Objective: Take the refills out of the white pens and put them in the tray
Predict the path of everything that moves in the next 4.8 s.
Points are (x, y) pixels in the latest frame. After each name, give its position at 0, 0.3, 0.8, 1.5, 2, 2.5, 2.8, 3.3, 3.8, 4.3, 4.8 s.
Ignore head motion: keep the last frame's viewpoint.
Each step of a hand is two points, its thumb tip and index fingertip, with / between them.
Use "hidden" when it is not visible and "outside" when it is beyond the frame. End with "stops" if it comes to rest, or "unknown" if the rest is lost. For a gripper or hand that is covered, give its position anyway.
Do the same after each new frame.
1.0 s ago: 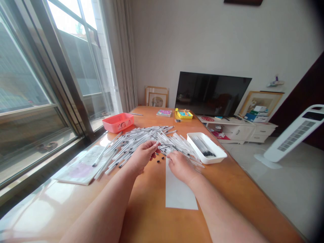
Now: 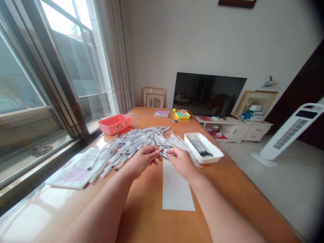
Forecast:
white pen: (156, 152) (159, 155) (161, 156) (161, 157) (164, 159) (164, 158) (164, 157) (164, 158) (165, 157) stops
left hand: (163, 150)/(163, 155) (166, 155)/(166, 159) (166, 156)/(167, 160) (166, 158)/(166, 162) (170, 161)/(169, 165) (170, 160)/(168, 164) (168, 158)/(167, 163) (168, 159)/(169, 164) (168, 158)/(168, 164) (168, 160)/(165, 162) (167, 159)/(165, 163)
right hand: (168, 155)/(166, 155) (170, 152)/(170, 150) (169, 153)/(169, 152) (169, 154)/(168, 154) (169, 151)/(174, 162) (169, 152)/(174, 161) (171, 149)/(172, 157) (172, 149)/(175, 160) (170, 151)/(177, 160) (172, 149)/(176, 159) (172, 149)/(176, 158)

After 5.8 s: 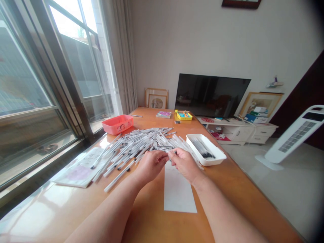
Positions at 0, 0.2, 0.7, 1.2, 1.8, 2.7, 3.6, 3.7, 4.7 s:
white pen: (169, 154) (178, 143) (182, 142) (182, 141) (183, 141) (167, 153) (161, 154) (162, 154) (173, 144)
clear pen cap: hidden hidden hidden hidden (144, 153) (150, 147) (155, 149) (156, 149) (166, 138)
left hand: (168, 157)/(169, 160) (156, 147)/(157, 144) (142, 154)/(144, 153) (142, 159)/(144, 159) (142, 158)/(145, 159) (152, 146)/(151, 146) (156, 147)/(154, 148) (157, 147)/(154, 148) (153, 144)/(151, 141)
right hand: (171, 151)/(171, 156) (179, 146)/(178, 151) (183, 145)/(182, 149) (183, 145)/(182, 149) (183, 145)/(182, 148) (174, 149)/(176, 151) (166, 159)/(164, 157) (167, 158)/(164, 157) (179, 148)/(179, 147)

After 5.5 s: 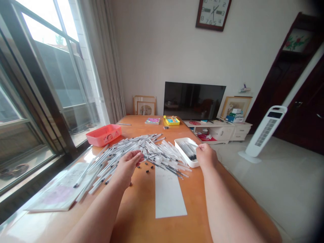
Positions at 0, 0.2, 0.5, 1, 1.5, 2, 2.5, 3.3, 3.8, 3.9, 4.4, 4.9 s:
white pen: (193, 146) (192, 148) (199, 141) (194, 145) (188, 150) (187, 148) hidden hidden hidden hidden hidden hidden

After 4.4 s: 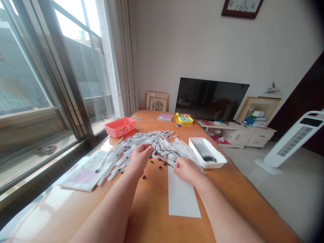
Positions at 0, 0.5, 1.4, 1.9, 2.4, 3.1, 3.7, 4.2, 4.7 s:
thin black pen refill: (168, 162) (168, 162) (168, 161) (175, 153) (168, 158) (179, 154) (180, 154) stops
left hand: (154, 146)/(154, 147) (153, 146)/(153, 147) (154, 147)/(153, 148) (148, 145)/(146, 145) (163, 152)/(161, 152) (153, 172)/(153, 171) (141, 156)/(143, 155) (141, 155)/(141, 156) (144, 145)/(144, 143)
right hand: (178, 170)/(178, 170) (179, 168)/(178, 169) (180, 168)/(180, 169) (186, 167)/(184, 164) (178, 170)/(174, 164) (180, 161)/(181, 161) (181, 160)/(182, 160) stops

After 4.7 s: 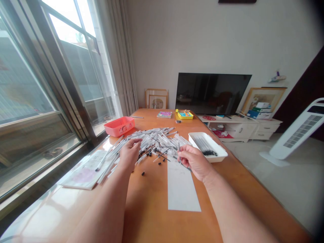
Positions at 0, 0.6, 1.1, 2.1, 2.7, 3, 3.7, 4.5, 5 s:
thin black pen refill: (179, 148) (183, 146) (183, 145) (177, 150) (167, 152) (164, 152) (163, 150) hidden hidden
white pen barrel: (138, 143) (146, 141) (166, 157) (166, 157) (157, 151) (155, 150) (154, 150) (163, 155) (165, 156)
small black pen plug: hidden hidden hidden hidden (164, 160) (164, 160) (166, 166) (173, 152) (172, 152)
left hand: (141, 142)/(142, 141) (145, 137)/(149, 137) (172, 155)/(172, 160) (173, 158)/(175, 163) (163, 149)/(165, 153) (160, 148)/(162, 151) (161, 148)/(162, 152) (168, 154)/(170, 158) (169, 156)/(171, 161)
right hand: (180, 154)/(180, 154) (182, 150)/(183, 151) (184, 144)/(185, 147) (179, 148)/(179, 152) (178, 155)/(173, 152) (173, 165)/(162, 156) (168, 167)/(167, 171) (175, 150)/(175, 152) (174, 152)/(172, 153)

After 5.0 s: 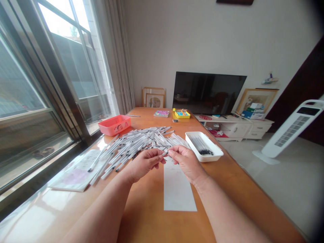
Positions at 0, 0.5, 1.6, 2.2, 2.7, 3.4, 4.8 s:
white pen barrel: (161, 155) (162, 156) (165, 159) (165, 159) (166, 159) (166, 157) (169, 157)
left hand: (165, 156)/(167, 160) (165, 158)/(167, 161) (169, 163)/(169, 166) (169, 163)/(168, 167) (169, 163)/(169, 166) (169, 163)/(169, 167) (168, 160)/(165, 164)
right hand: (170, 151)/(169, 153) (169, 152)/(168, 153) (168, 153)/(172, 164) (168, 154)/(174, 164) (169, 154)/(174, 164) (169, 154)/(175, 164) (174, 147)/(175, 159)

